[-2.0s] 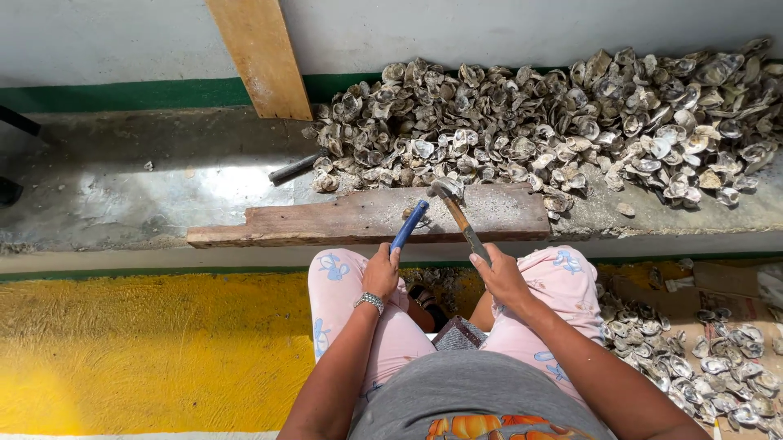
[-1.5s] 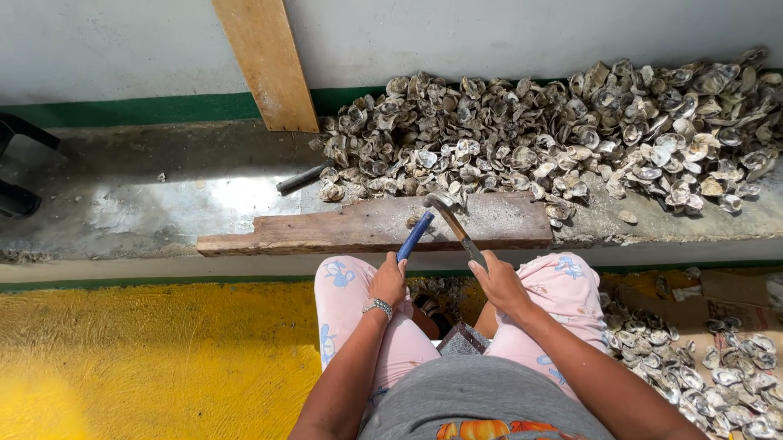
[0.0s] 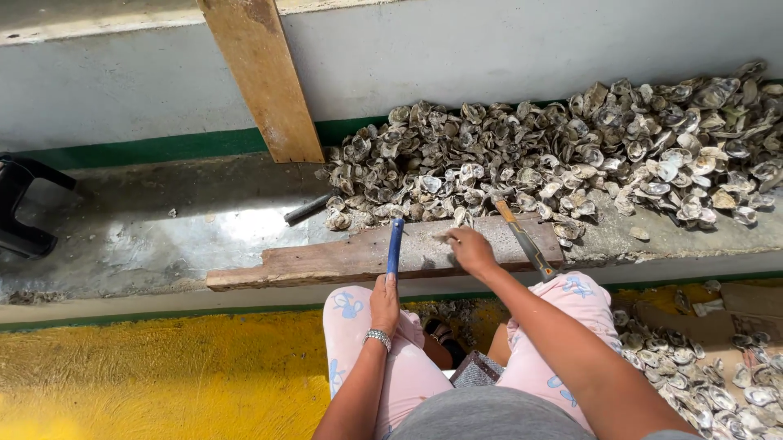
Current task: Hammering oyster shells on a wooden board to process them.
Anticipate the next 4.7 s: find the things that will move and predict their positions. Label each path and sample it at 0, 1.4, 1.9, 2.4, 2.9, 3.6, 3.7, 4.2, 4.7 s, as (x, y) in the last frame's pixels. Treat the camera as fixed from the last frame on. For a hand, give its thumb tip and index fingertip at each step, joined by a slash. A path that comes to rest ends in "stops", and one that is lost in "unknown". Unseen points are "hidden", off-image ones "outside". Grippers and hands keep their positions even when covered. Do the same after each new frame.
claw hammer: (519, 232) (534, 201) (534, 211) (504, 226) (467, 256) (463, 252) (465, 247) (459, 253) (453, 253)
elongated whitish oyster shell: (462, 216) (462, 216) (462, 216) (442, 228) (432, 244) (431, 248) (430, 247) (431, 249) (427, 245)
left hand: (390, 273)/(394, 283) (396, 270)/(382, 263) (446, 237)/(450, 215) (448, 226)/(430, 237) (422, 252)/(418, 250) (417, 252)/(414, 250) stops
right hand: (449, 241)/(447, 240) (526, 230)/(537, 226) (523, 233)/(528, 231) (498, 240)/(497, 234) (463, 265)/(464, 265) (459, 258)/(463, 262) (459, 257)/(464, 266) (457, 262)/(464, 267) (453, 266)/(461, 271)

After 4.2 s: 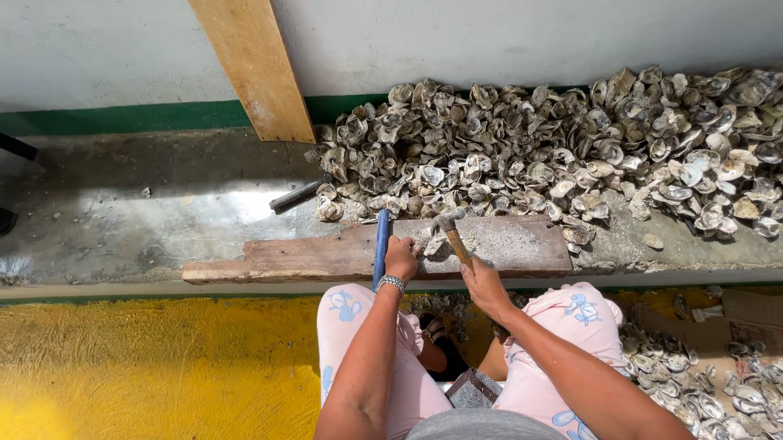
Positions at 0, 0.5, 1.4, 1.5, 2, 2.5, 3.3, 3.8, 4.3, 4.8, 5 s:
claw hammer: (462, 254) (456, 254) (508, 236) (521, 231) (526, 238) (526, 238) (526, 238) (526, 238) (524, 240) (538, 211) (498, 261)
blue-handled punch tool: (382, 248) (382, 248) (382, 248) (382, 248) (379, 240) (380, 230) (387, 250) (394, 251) (425, 256) (426, 260) (429, 262)
small pale oyster shell: hidden hidden (435, 261) (435, 261) (435, 261) (435, 261) (441, 261) (441, 245) (448, 253) stops
left hand: (417, 246)/(412, 245) (417, 241)/(412, 240) (412, 258)/(411, 245) (412, 257)/(405, 248) (380, 269)/(369, 243) (380, 259)/(367, 239) (392, 273)/(388, 264) (398, 275)/(392, 264) (425, 282)/(415, 267) (424, 288)/(415, 270) (427, 291)/(419, 275)
right hand: (460, 264)/(467, 269) (455, 267)/(463, 272) (501, 246)/(513, 244) (510, 248)/(524, 241) (448, 240)/(437, 226) (551, 246)/(552, 238) (438, 276)/(435, 251) (456, 234)/(452, 227) (517, 255)/(536, 249) (526, 235)/(531, 232) (506, 291)/(511, 272)

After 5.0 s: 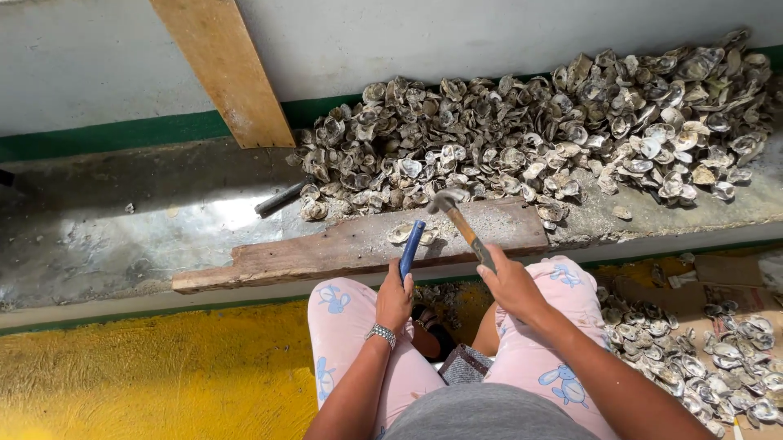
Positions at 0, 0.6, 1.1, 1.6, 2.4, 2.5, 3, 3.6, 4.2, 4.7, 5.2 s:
claw hammer: (470, 236) (461, 237) (485, 218) (489, 225) (489, 225) (489, 225) (489, 225) (488, 224) (458, 236) (456, 230) (487, 225)
blue-handled punch tool: (410, 249) (412, 251) (405, 247) (431, 247) (394, 242) (393, 243) (399, 241) (402, 240) stops
small pale oyster shell: (426, 237) (426, 237) (426, 237) (456, 234) (480, 222) (519, 222) hidden hidden hidden hidden hidden
left hand: (408, 274)/(401, 260) (411, 275)/(401, 261) (407, 268)/(401, 260) (424, 272)/(419, 254) (396, 264)/(388, 254) (395, 265)/(388, 256) (400, 262)/(391, 250) (401, 262)/(392, 249) (404, 261)/(394, 246) stops
right hand: (482, 265)/(485, 248) (471, 272)/(478, 252) (475, 236)/(485, 237) (456, 229)/(459, 229) (491, 223)/(492, 219) (527, 217)/(528, 212) (670, 355)/(691, 351) (486, 251)/(504, 235) (475, 275)/(484, 244) (464, 269)/(472, 248) (479, 243)/(499, 225)

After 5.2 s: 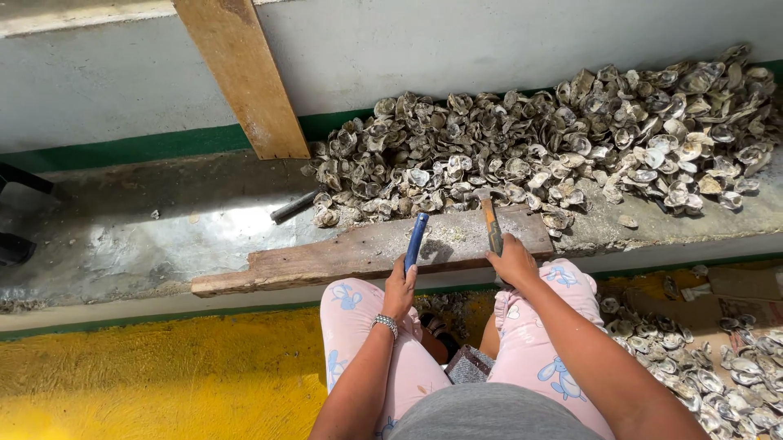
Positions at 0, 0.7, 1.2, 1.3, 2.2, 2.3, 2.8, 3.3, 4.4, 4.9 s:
blue-handled punch tool: (414, 244) (441, 257) (448, 255) (450, 254) (407, 246) (406, 244) (403, 245) (385, 232) (341, 226) (375, 224)
elongated whitish oyster shell: (427, 248) (457, 250) (463, 251) (465, 248) (648, 284) (694, 320) hidden hidden hidden hidden
round gray-white oyster shell: hidden hidden hidden hidden hidden hidden hidden hidden (358, 195) (424, 219)
left hand: (414, 264)/(407, 253) (432, 283)/(429, 263) (438, 281)/(437, 263) (440, 280)/(439, 262) (410, 270)/(403, 258) (409, 268)/(405, 258) (414, 271)/(403, 262) (391, 257)/(385, 251) (354, 243)/(354, 246) (380, 243)/(376, 242)
right hand: (487, 252)/(507, 234) (452, 246)/(447, 249) (453, 250)/(451, 258) (455, 250)/(453, 255) (642, 290)/(634, 293) (689, 334)/(684, 346) (626, 413)/(619, 413) (589, 234)/(585, 229) (366, 194)/(361, 190) (430, 219)/(423, 210)

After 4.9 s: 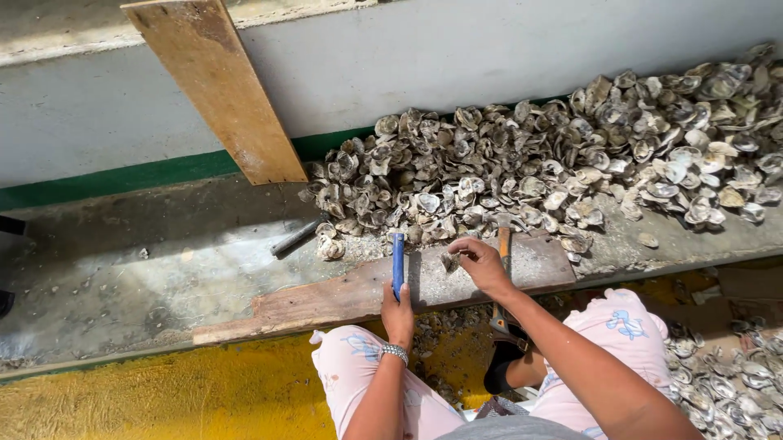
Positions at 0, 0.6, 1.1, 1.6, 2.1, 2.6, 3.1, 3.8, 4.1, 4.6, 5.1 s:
claw hammer: (504, 263) (504, 263) (499, 270) (499, 279) (474, 298) (476, 300) (479, 294) stops
blue-handled punch tool: (398, 266) (408, 269) (404, 285) stops
round gray-white oyster shell: (451, 259) (454, 276) (445, 290) stops
left hand: (403, 285)/(397, 281) (419, 292)/(406, 275) (438, 293)/(432, 285) (430, 284)/(430, 289) stops
right hand: (458, 258)/(450, 249) (464, 276)/(462, 270) (486, 273)/(503, 254) (494, 282)/(490, 281) (464, 293)/(467, 301) (465, 295)/(471, 304) (468, 290)/(470, 298) (461, 294)/(470, 301) (462, 292)/(469, 299) (462, 293)/(468, 295) (464, 292)/(463, 288)

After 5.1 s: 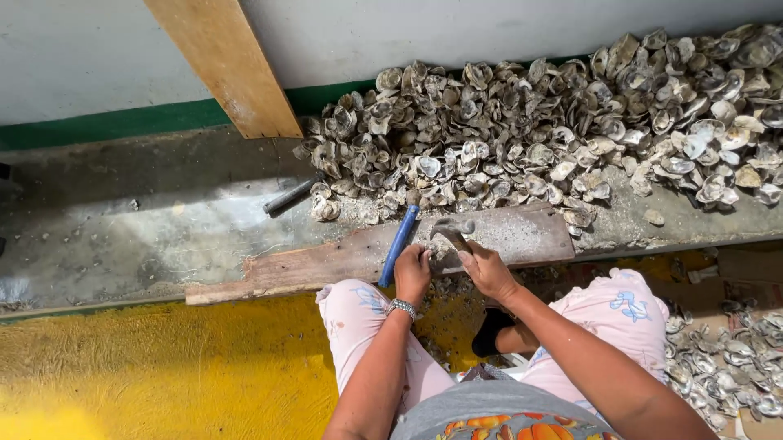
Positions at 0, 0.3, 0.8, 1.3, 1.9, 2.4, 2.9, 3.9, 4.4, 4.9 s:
claw hammer: (470, 255) (470, 253) (478, 251) (511, 238) (513, 243) (513, 243) (508, 243) (485, 248) (500, 255) (493, 247)
blue-handled punch tool: (399, 243) (399, 243) (399, 243) (399, 243) (399, 243) (402, 240) (400, 239) (412, 258) (432, 247) (437, 244)
round gray-white oyster shell: (437, 252) (438, 251) (441, 251) (450, 251) (434, 249) (454, 254) (440, 247) stops
left hand: (428, 250)/(424, 253) (429, 250)/(425, 252) (432, 250)/(427, 250) (436, 259)/(440, 255) (429, 246)/(427, 242) (400, 257)/(384, 241) (398, 258)/(387, 251) (400, 278)/(393, 268) (417, 267)/(412, 248) (420, 270)/(417, 247)
right hand: (461, 254)/(460, 250) (462, 251)/(467, 259) (468, 246)/(469, 251) (482, 239)/(485, 215) (459, 279)/(454, 262) (464, 255)/(461, 245) (476, 243)/(471, 221) (487, 261)/(489, 230) (497, 270)/(505, 248) (491, 262)/(497, 232)

